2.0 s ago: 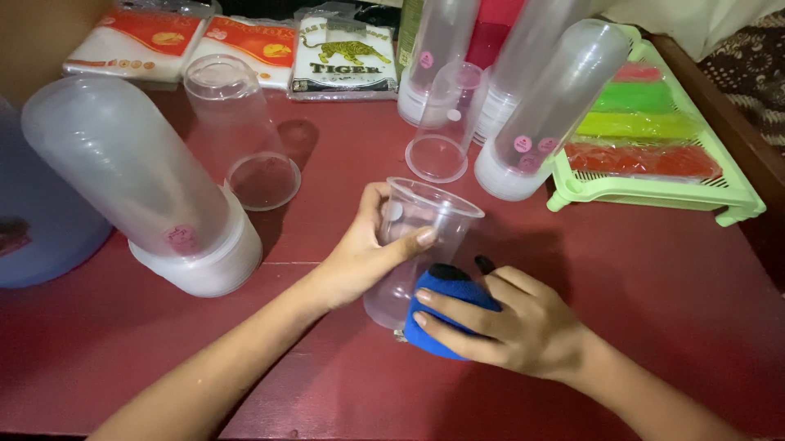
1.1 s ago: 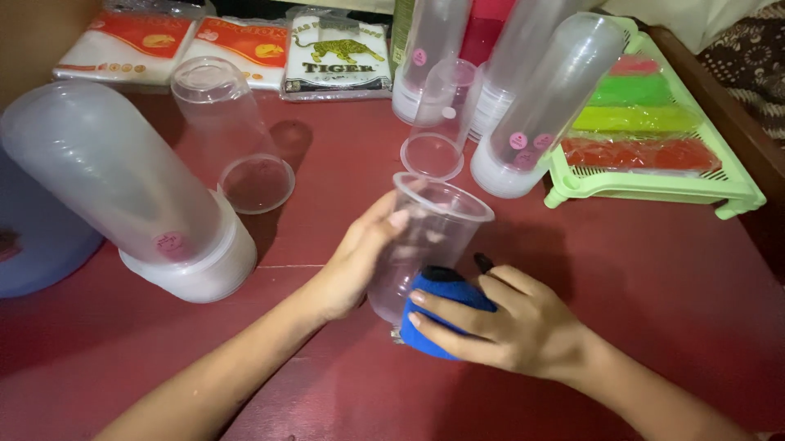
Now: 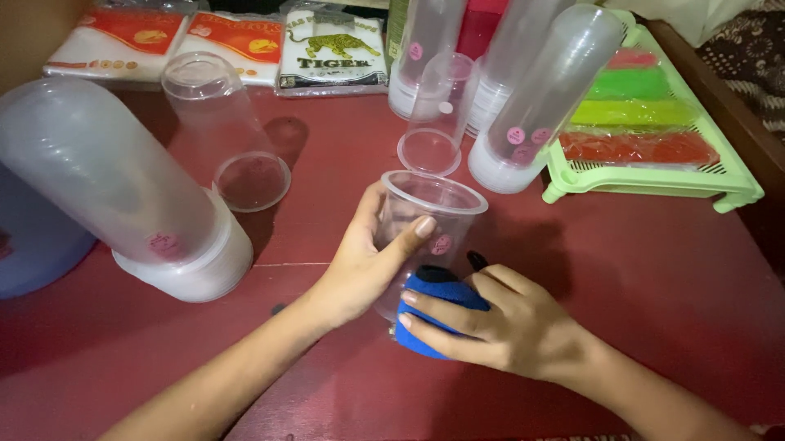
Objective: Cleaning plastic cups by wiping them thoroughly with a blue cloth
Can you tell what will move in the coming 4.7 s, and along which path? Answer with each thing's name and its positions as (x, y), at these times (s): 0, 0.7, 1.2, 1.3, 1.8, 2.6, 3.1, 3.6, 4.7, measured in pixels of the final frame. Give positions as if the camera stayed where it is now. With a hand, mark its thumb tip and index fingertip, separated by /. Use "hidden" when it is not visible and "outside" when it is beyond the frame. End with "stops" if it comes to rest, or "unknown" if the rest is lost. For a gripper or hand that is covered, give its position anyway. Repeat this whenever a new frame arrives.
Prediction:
clear plastic cup with pink sticker: (421, 245) (424, 265) (413, 254) (408, 248) (407, 249) (445, 245) (450, 255) (445, 278) (454, 265)
blue cloth: (439, 312) (473, 287) (436, 322) (432, 328) (491, 296) (515, 267) (522, 282) (525, 292) (520, 311)
left hand: (424, 223)/(420, 184) (437, 237)/(436, 217) (411, 206)/(415, 207) (403, 196)/(407, 204) (392, 188)/(409, 194) (451, 269)/(426, 191) (466, 286)/(435, 199) (440, 281)/(451, 208) (480, 334)/(448, 216)
right hand: (437, 306)/(406, 316) (465, 291)/(439, 288) (437, 319)/(405, 328) (436, 322)/(401, 333) (484, 301)/(476, 262) (543, 285)/(525, 223) (534, 280)/(524, 225) (549, 301)/(533, 244) (532, 340)/(530, 283)

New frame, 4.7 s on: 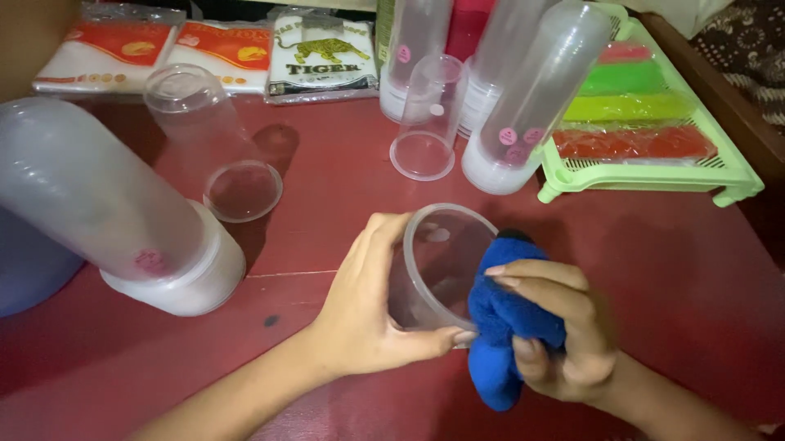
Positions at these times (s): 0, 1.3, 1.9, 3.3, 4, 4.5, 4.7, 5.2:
clear plastic cup with pink sticker: (439, 272) (435, 307) (432, 315) (403, 262) (393, 232) (382, 228) (383, 231) (351, 209)
blue cloth: (509, 316) (523, 300) (527, 319) (509, 263) (457, 286) (462, 279) (439, 303) (493, 274)
left hand: (468, 342)/(432, 221) (412, 249)/(449, 236) (431, 305)/(443, 264) (347, 191)/(436, 213) (338, 197)/(402, 234) (321, 197)/(384, 218) (328, 201)/(406, 249) (288, 184)/(376, 217)
right hand: (522, 345)/(519, 286) (542, 303)/(537, 246) (559, 313)/(521, 255) (527, 228)/(530, 195) (444, 303)/(429, 309) (440, 302)/(430, 304) (441, 314)/(412, 327) (485, 283)/(449, 258)

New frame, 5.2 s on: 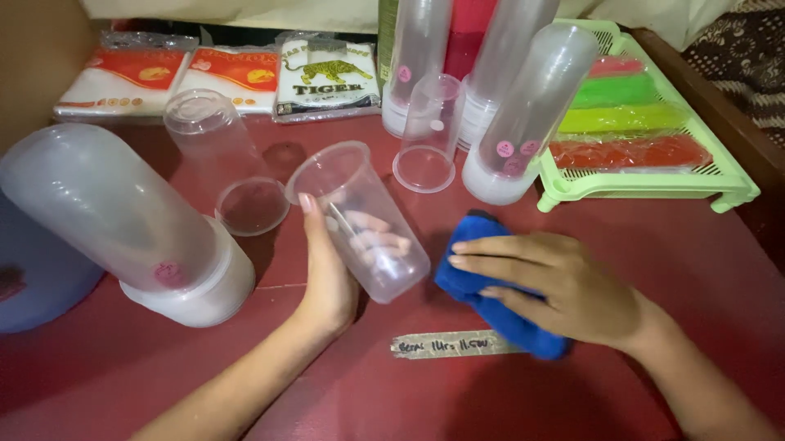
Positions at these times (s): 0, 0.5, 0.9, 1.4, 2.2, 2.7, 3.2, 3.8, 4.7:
clear plastic cup with pink sticker: (359, 223) (339, 208) (344, 211) (403, 230) (436, 223) (449, 209) (459, 205) (459, 207) (463, 248)
blue cloth: (497, 284) (457, 331) (446, 322) (458, 338) stops
left hand: (300, 201)/(383, 230) (274, 194)/(363, 212) (283, 193)/(354, 199) (365, 224)/(378, 179) (440, 271)/(402, 186) (425, 254)/(398, 179) (376, 219)/(369, 182) (386, 213)/(359, 171) (406, 226)/(417, 266)
right hand: (489, 292)/(454, 268) (461, 370)/(431, 282) (429, 390)/(407, 304) (455, 304)/(441, 257) (472, 287)/(444, 250) (506, 247)/(439, 249) (494, 264)/(521, 194) (483, 267)/(530, 215) (457, 319)/(535, 278)

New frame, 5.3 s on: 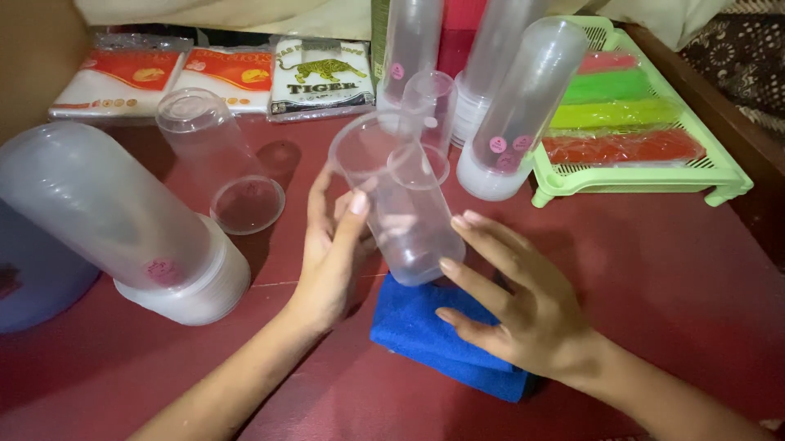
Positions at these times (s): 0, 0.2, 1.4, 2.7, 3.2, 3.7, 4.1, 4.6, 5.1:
clear plastic cup with pink sticker: (396, 200) (393, 193) (286, 88) (17, 78) (70, 44) (186, 79) (210, 277) (137, 311) (134, 307)
tall stack of clear plastic cups: (124, 223) (124, 223) (124, 223) (124, 223) (153, 210) (141, 180) (117, 181) (133, 179) (133, 179)
left hand: (358, 201)/(342, 164) (372, 208)/(322, 147) (283, 173)/(299, 194) outside (187, 206)/outside (172, 192)/(55, 86) (68, 110)/(20, 85) outside outside
right hand: (438, 304)/(445, 265) (433, 303)/(431, 264) (302, 105)/(308, 33) (88, 191)/(65, 51) (112, 133)/outside (228, 145)/(232, 15) (257, 330)/(224, 244) (180, 355)/(200, 292) (168, 359)/(201, 290)

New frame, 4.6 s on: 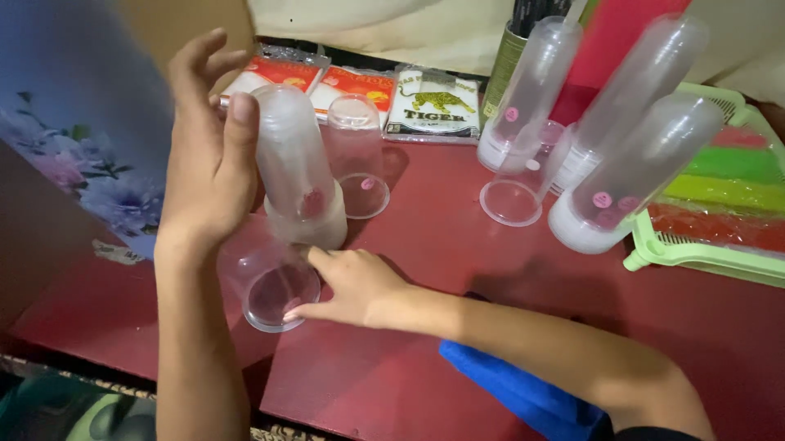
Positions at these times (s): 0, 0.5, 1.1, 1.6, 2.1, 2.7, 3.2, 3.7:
blue cloth: (521, 390) (521, 390) (521, 390) (523, 351) (536, 351) (595, 301) (601, 316) (617, 307)
clear plastic cup with pink sticker: (526, 174) (526, 174) (526, 174) (526, 174) (539, 200) (517, 280) (547, 283) (515, 273)
left hand: (239, 100)/(222, 35) (268, 101)/(240, 47) (401, 257)/(364, 108) (551, 224)/(500, 153) (536, 239)/(498, 161) (508, 249)/(497, 250) (525, 313)/(522, 238) (508, 262)/(511, 241)
right hand: (290, 316)/(310, 269) (279, 317)/(311, 267) (368, 350)/(384, 275) (474, 397)/(458, 327) (506, 399)/(482, 334) (563, 333)/(593, 263) (570, 294)/(555, 278) (584, 309)/(594, 262)

